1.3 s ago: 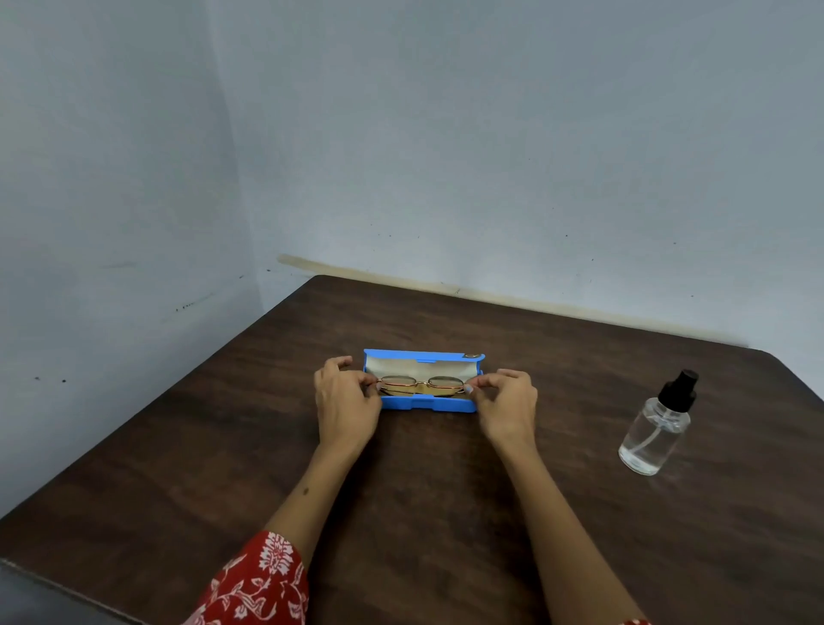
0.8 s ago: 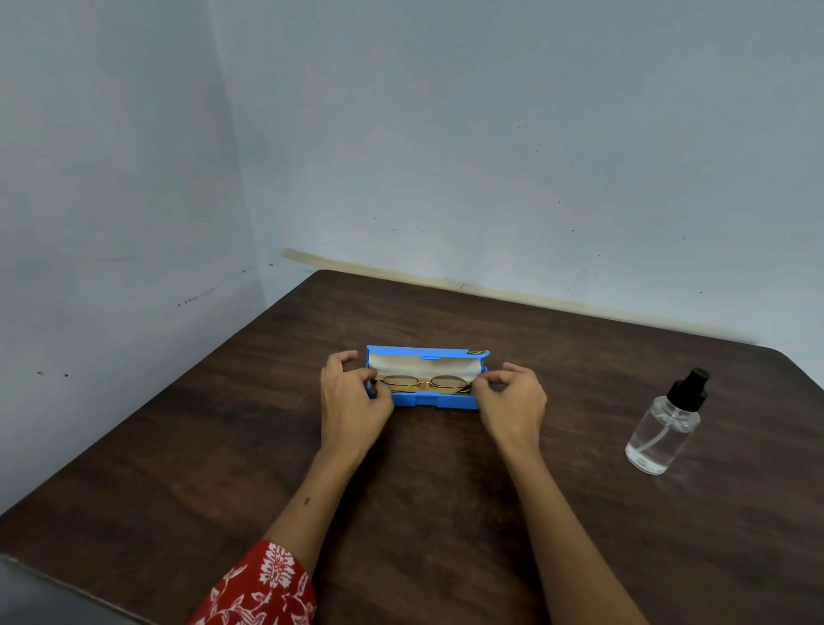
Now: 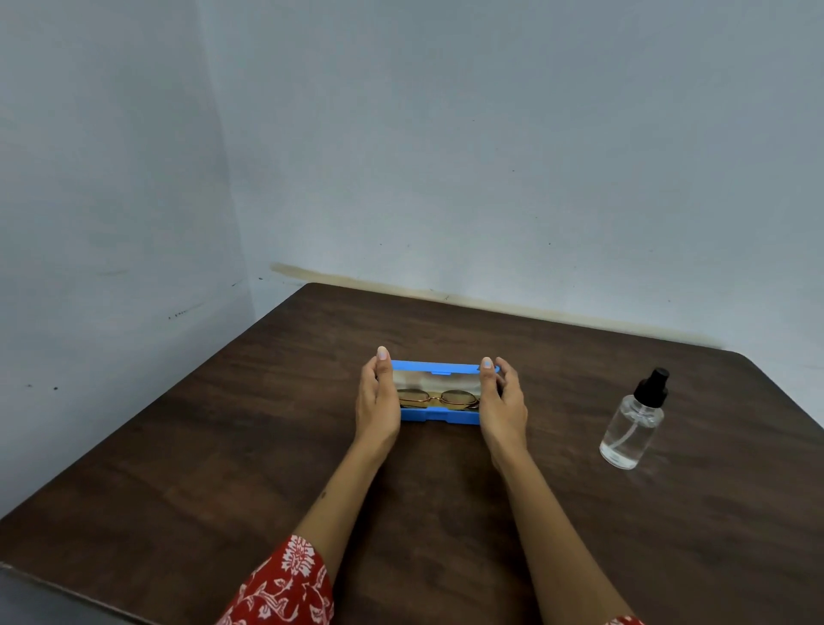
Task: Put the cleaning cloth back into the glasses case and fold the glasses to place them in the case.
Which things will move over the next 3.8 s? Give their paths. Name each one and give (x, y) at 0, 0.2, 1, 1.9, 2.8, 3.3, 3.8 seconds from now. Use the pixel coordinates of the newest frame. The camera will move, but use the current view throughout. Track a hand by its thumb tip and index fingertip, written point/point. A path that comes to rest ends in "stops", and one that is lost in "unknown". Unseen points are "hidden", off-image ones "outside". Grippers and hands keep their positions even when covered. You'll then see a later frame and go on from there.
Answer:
blue glasses case: (439, 393) (471, 402) (500, 412) stops
left hand: (379, 347)/(379, 351) (410, 355)/(408, 355) (453, 382)/(441, 363) (474, 397)/(450, 376) (473, 405)/(448, 375) (475, 406)/(448, 373) (466, 400)/(440, 369)
right hand: (486, 357)/(499, 353) (524, 370)/(532, 366) (550, 402)/(562, 388) (525, 408)/(549, 399) (521, 416)/(549, 403) (520, 415)/(550, 398) (612, 418)/(693, 408)

